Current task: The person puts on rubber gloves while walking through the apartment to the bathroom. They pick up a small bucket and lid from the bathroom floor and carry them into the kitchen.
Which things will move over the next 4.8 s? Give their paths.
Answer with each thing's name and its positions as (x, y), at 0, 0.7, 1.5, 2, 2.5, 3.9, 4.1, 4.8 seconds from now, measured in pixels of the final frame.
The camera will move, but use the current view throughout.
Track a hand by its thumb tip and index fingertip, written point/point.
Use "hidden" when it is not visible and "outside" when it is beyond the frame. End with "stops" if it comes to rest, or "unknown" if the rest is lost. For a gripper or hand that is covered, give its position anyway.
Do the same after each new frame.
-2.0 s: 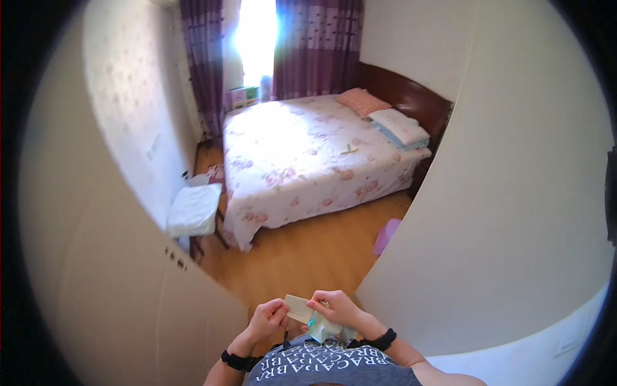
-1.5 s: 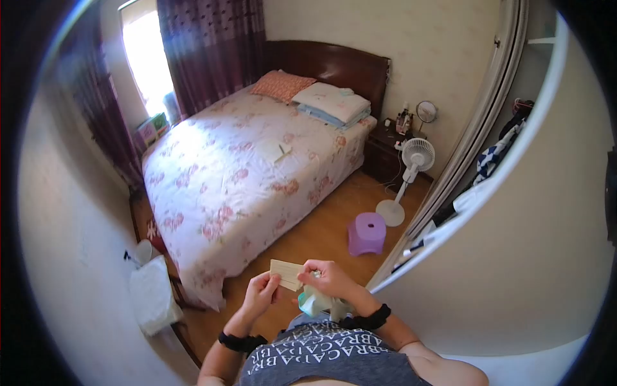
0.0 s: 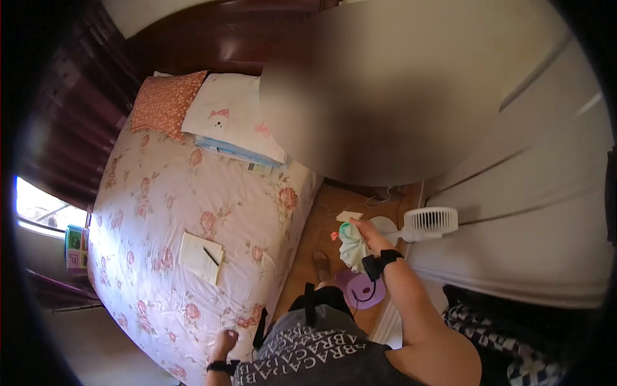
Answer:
pair of green rubber gloves: (352, 247) (342, 208) (210, 312) (191, 351) outside outside outside outside
left hand: (237, 330)/(234, 332) (249, 311)/(251, 319) (219, 314)/(211, 300) (196, 366)/(199, 360) outside outside outside outside
right hand: (349, 215)/(344, 222) (338, 190)/(332, 197) (210, 311)/(199, 293) (190, 342)/(190, 337) outside/(188, 385) outside outside outside

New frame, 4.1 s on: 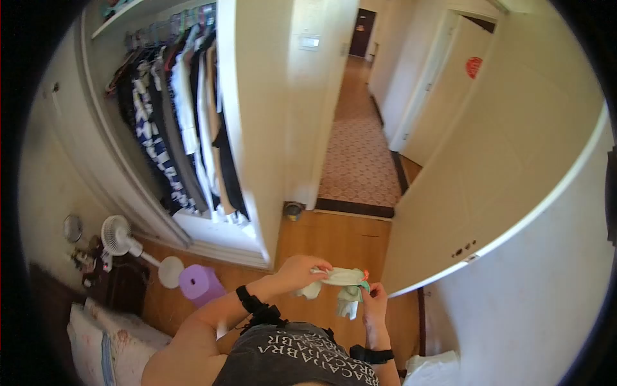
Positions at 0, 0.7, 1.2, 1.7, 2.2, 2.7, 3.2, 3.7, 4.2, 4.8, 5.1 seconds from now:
pair of green rubber gloves: (339, 285) (328, 269) (355, 284) (368, 268) (377, 180) (395, 142) (393, 123) (386, 103) (381, 87) (382, 80) (383, 79)
left hand: (327, 273)/(328, 264) (325, 278)/(327, 256) (352, 268)/(352, 257) (372, 249)/(368, 259) (378, 175)/(378, 181) (383, 134)/(379, 134) (395, 117)/(395, 119) (384, 99)/(387, 100) (378, 83)/(379, 83) (377, 77)/(380, 80) (380, 76)/(382, 78)
right hand: (360, 284)/(367, 288) (336, 266)/(334, 259) (362, 276)/(364, 273) (377, 257)/(380, 253) (384, 175)/(386, 173) (404, 138)/(403, 139) (400, 121)/(400, 119) (390, 101)/(390, 101) (386, 82)/(381, 84) (385, 77)/(383, 78) (386, 77)/(385, 77)

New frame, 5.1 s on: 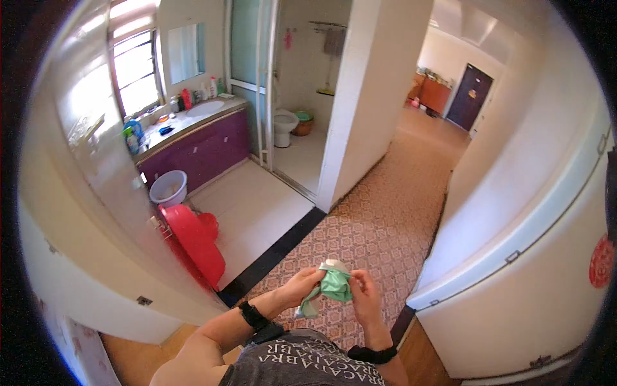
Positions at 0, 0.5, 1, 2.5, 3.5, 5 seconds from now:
pair of green rubber gloves: (328, 286) (350, 291) (374, 277) (437, 131) (443, 113) (449, 108)
left hand: (325, 268)/(333, 275) (355, 269)/(363, 270) (376, 253)/(385, 265) (433, 127)/(434, 132) (441, 119)/(441, 116) (448, 106)/(448, 107)
right hand: (349, 277)/(348, 274) (371, 288)/(365, 283) (392, 273)/(389, 266) (456, 133)/(452, 133) (452, 113)/(453, 112) (448, 129)/(447, 132)

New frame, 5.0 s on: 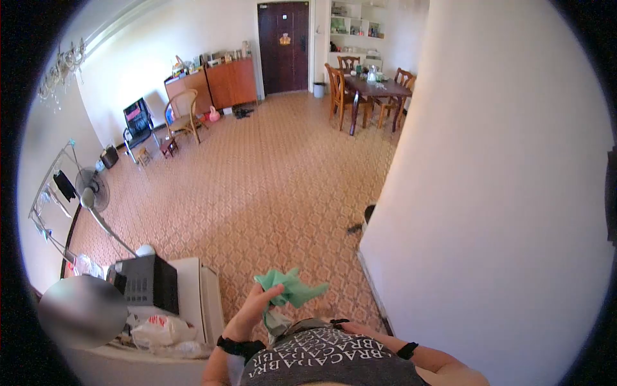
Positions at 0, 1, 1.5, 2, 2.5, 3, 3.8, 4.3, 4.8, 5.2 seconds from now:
pair of green rubber gloves: (287, 292) (293, 115) (278, 113) (295, 111) (299, 118) (265, 95) (234, 97) (193, 93) (160, 107) (144, 115)
left hand: (279, 282)/(283, 283) (287, 106)/(292, 109) (263, 106)/(268, 111) (263, 156)/(264, 166) (271, 144)/(271, 155) (247, 108)/(247, 114) (206, 95)/(209, 99) (190, 91)/(186, 94) (159, 106)/(158, 108) (144, 114)/(143, 117)
right hand: (338, 328)/(339, 325) (291, 120)/(289, 125) (287, 114)/(289, 119) (298, 108)/(303, 116) (303, 115)/(307, 122) (271, 87)/(271, 93) (233, 95)/(236, 95) (192, 93)/(194, 96) (173, 104)/(173, 106) (154, 117)/(153, 120)

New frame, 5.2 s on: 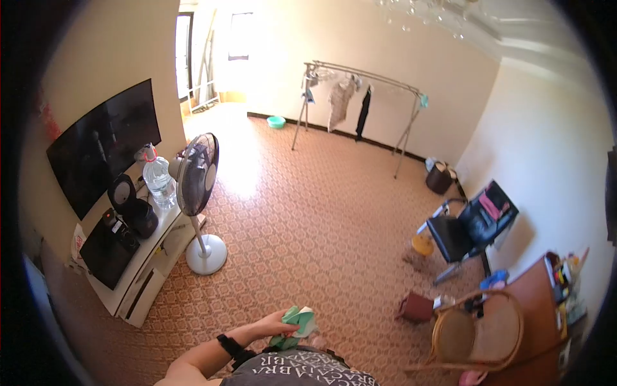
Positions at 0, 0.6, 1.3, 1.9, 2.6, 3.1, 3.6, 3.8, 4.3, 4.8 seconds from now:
pair of green rubber gloves: (295, 325) (277, 235) (234, 177) (242, 159) (233, 156) (230, 153) (241, 145) (244, 143) (245, 138) (250, 135)
left hand: (301, 324)/(300, 319) (277, 230)/(275, 230) (234, 177)/(233, 177) (231, 154)/(236, 156) (228, 151)/(230, 154) (219, 151)/(224, 152) (234, 137)/(236, 140) (244, 142)/(243, 144) (242, 138)/(241, 139) (244, 133)/(245, 133)
right hand: (336, 348)/(339, 341) (325, 253)/(322, 252) (293, 188)/(292, 191) (240, 155)/(234, 153) (232, 149)/(232, 152) (259, 152)/(255, 160) (252, 142)/(250, 147) (247, 137)/(241, 142) (248, 136)/(246, 131) (251, 131)/(246, 129)

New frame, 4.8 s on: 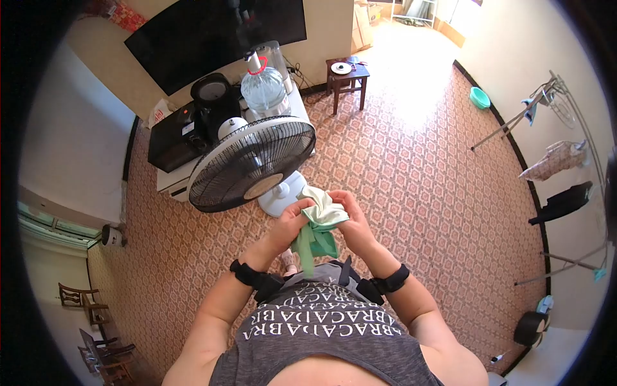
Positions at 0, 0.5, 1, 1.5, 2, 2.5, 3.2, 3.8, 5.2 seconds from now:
pair of green rubber gloves: (318, 224) (316, 215) (332, 215) (326, 208) (330, 218) (335, 218) (334, 209) (334, 205) (327, 208)
left hand: (311, 206)/(319, 203) (301, 191)/(314, 187) (331, 205)/(335, 188) (324, 195)/(320, 173) (324, 187)/(339, 192) (326, 189)/(349, 199) (317, 174)/(342, 189) (317, 177)/(332, 181) (323, 191)/(327, 188)
right hand: (327, 214)/(329, 192) (332, 217)/(329, 204) (342, 201)/(344, 186) (334, 212)/(338, 198) (352, 186)/(349, 186) (349, 196)/(345, 189) (388, 175)/(384, 176) (381, 191)/(377, 182) (382, 177)/(365, 174)

